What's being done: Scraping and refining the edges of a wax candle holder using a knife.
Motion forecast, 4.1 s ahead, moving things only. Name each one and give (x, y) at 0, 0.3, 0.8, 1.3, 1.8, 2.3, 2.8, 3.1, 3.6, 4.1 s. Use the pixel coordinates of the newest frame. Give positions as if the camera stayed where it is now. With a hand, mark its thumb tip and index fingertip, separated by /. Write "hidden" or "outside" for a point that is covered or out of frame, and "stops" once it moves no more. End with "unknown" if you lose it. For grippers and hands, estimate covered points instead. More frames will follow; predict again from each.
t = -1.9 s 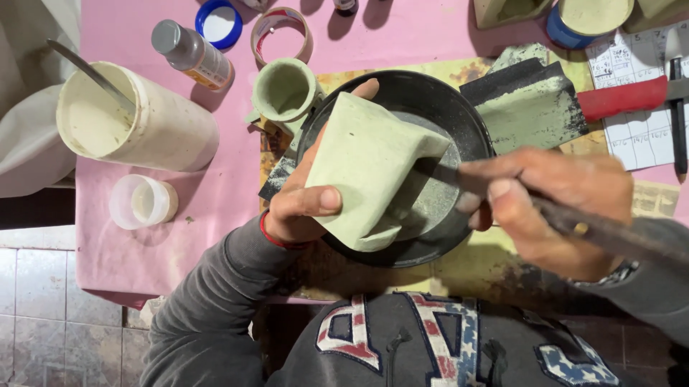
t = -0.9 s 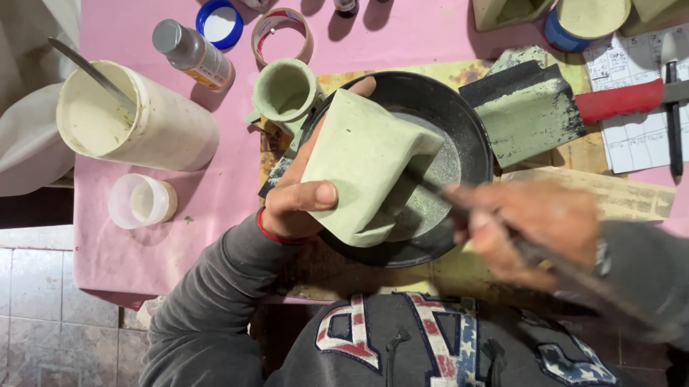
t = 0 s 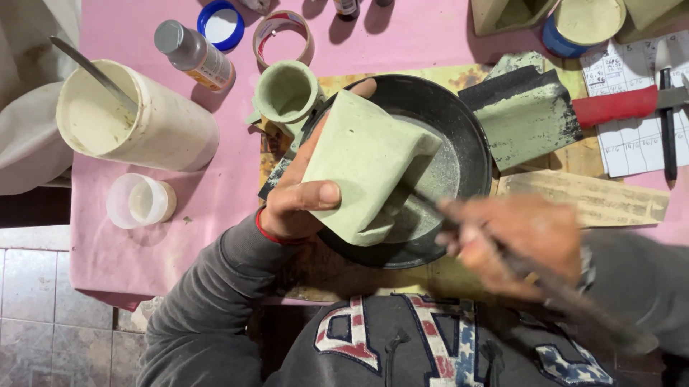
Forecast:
long knife with dark handle: (517, 263) (515, 266) (534, 238) (507, 266) (508, 267) (526, 241) (525, 272) (519, 266) (498, 287) (502, 277)
left hand: (338, 196)/(365, 86) (339, 195)/(368, 87) (335, 192)/(365, 86) (339, 193)/(367, 86) (339, 197)/(372, 90) (339, 191)/(370, 87) (337, 210)/(374, 89) (341, 206)/(374, 89) (341, 203)/(371, 91) (341, 198)/(372, 90)
right hand: (466, 236)/(461, 234) (467, 231)/(457, 228) (474, 222)/(464, 217) (462, 232)/(459, 234) (462, 231)/(455, 228) (455, 242)/(450, 240) (471, 245)/(464, 232) (480, 246)/(467, 242) (459, 244)/(447, 243) (456, 232)/(447, 229)

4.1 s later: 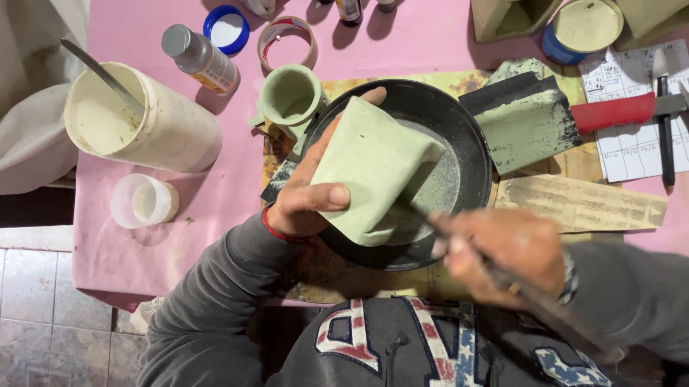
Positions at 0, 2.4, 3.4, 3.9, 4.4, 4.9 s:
pale green square candle holder: (375, 170) (372, 155) (395, 162) (395, 152) (380, 131) (381, 165)
long knife with dark handle: (504, 277) hidden (486, 136) outside outside (610, 167)
left hand: (345, 196)/(375, 92) (343, 178)/(370, 97) (389, 211)/(367, 108) (345, 147)/(384, 113) (303, 142)/(399, 111) (339, 204)/(389, 126)

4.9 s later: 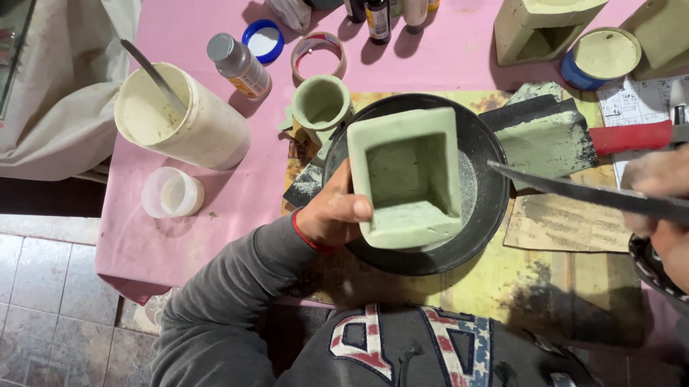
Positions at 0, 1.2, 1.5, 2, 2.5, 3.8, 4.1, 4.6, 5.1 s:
pale green square candle holder: (405, 177) (413, 211) (414, 213) (411, 215) (410, 212) (412, 220) (411, 216) (408, 212) (405, 217)
long knife with dark handle: (614, 200) (576, 247) (568, 251) (562, 257) (565, 253) (571, 265) (570, 271) (566, 272) (566, 278)
left hand: (366, 207)/(411, 145) (392, 166)/(428, 179) (394, 168)/(426, 181) (400, 172)/(432, 186) (395, 172)/(428, 187) (398, 177)/(429, 190) (393, 174)/(426, 188) (389, 174)/(423, 189) (388, 178)/(423, 193)
right hand: (656, 202)/(633, 205) (481, 224)/(472, 199) (482, 228)/(474, 205) (479, 229)/(464, 205) (484, 229)/(478, 211) (487, 233)/(468, 211) (487, 235)/(467, 211) (488, 234)/(463, 204) (488, 242)/(467, 213)

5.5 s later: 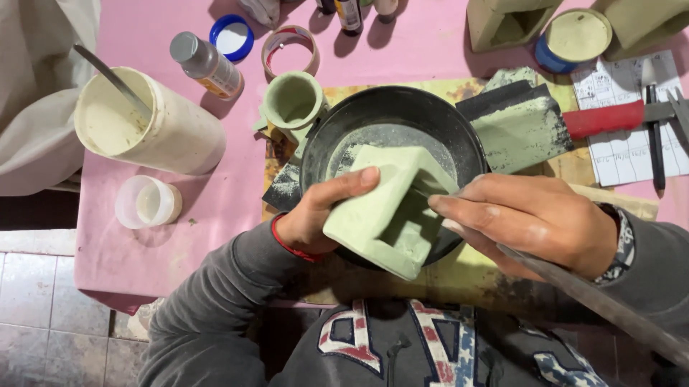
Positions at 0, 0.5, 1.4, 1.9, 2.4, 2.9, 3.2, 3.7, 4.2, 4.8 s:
pale green square candle holder: (390, 210) (386, 205) (368, 201) (368, 195) (366, 188) (363, 189) (368, 191) (367, 196) (372, 196) (375, 196)
long knife with dark handle: (544, 270) (543, 276) (555, 219) (526, 258) (515, 270) (514, 284) (514, 272) (526, 248) (517, 257) (522, 255)
left hand: (368, 170)/(404, 182) (363, 169)/(401, 177) (367, 276)/(355, 144) (368, 263)/(354, 138) (369, 251)/(355, 134) (367, 254)/(351, 137) (367, 255)/(356, 137) (364, 260)/(357, 142) (364, 259)/(359, 144) (370, 256)/(363, 142)
right hand: (461, 231)/(440, 200) (470, 237)/(438, 204) (513, 200)/(489, 193) (469, 217)/(456, 213) (462, 224)/(449, 219) (459, 233)/(445, 226) (459, 225)/(447, 224) (460, 219)/(446, 211) (450, 221)/(437, 217) (450, 214)/(438, 208)

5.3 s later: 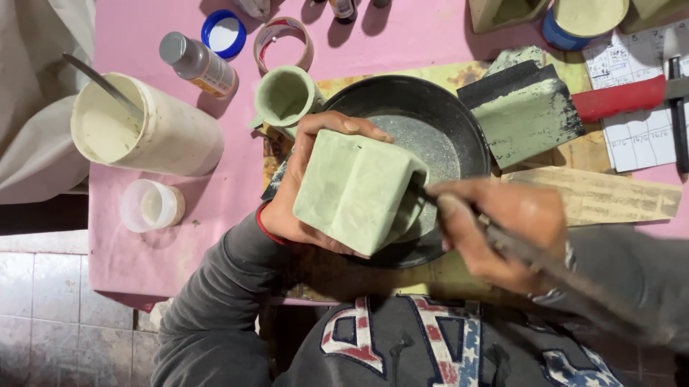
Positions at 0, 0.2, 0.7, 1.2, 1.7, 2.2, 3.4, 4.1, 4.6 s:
pale green square candle holder: (360, 191) (361, 187) (359, 186) (342, 169) (339, 184) (336, 186) (368, 173) (360, 176) (358, 181)
long knife with dark handle: (517, 246) (521, 240) (524, 241) (568, 219) (545, 246) (493, 274) (489, 342) (473, 338) (481, 333)
left hand: (358, 254)/(346, 136) (355, 252)/(347, 134) (357, 255)/(346, 133) (325, 234)/(326, 110) (265, 186)/(342, 124) (266, 193)/(344, 122) (322, 213)/(365, 125) (323, 225)/(356, 116) (325, 235)/(361, 119)
right hand: (447, 203)/(436, 196) (443, 207)/(432, 201) (453, 194)/(442, 188) (561, 201)/(533, 194) (547, 254)/(527, 207) (507, 305)/(478, 252) (453, 310)/(418, 274) (450, 288)/(417, 263) (447, 287)/(415, 262)

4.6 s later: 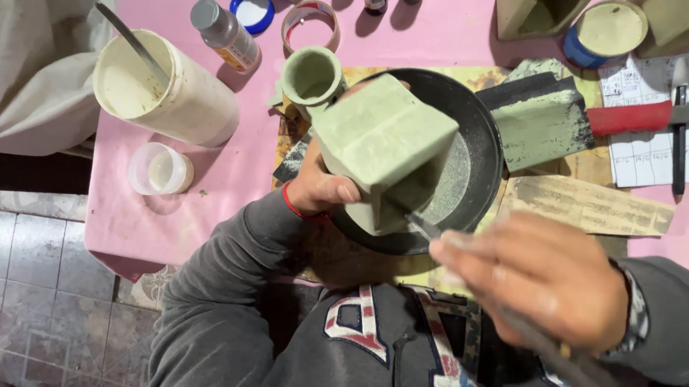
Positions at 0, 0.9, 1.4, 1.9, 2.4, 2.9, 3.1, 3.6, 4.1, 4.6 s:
long knife with dark handle: (495, 301) (497, 305) (503, 309) (503, 293) (500, 285) (495, 300) (493, 308) (493, 305) (498, 296) (491, 307)
left hand: (350, 197)/(389, 94) (357, 199)/(393, 93) (358, 201)/(387, 94) (358, 197)/(386, 92) (362, 199)/(388, 95) stops
right hand: (462, 259)/(436, 230) (462, 262)/(435, 242) (458, 249)/(441, 231) (462, 245)/(443, 221) (458, 238)/(441, 218) (456, 254)/(436, 229) (454, 247)/(436, 225) (450, 246)/(434, 225) (446, 253)/(432, 234) (446, 260)/(429, 240)

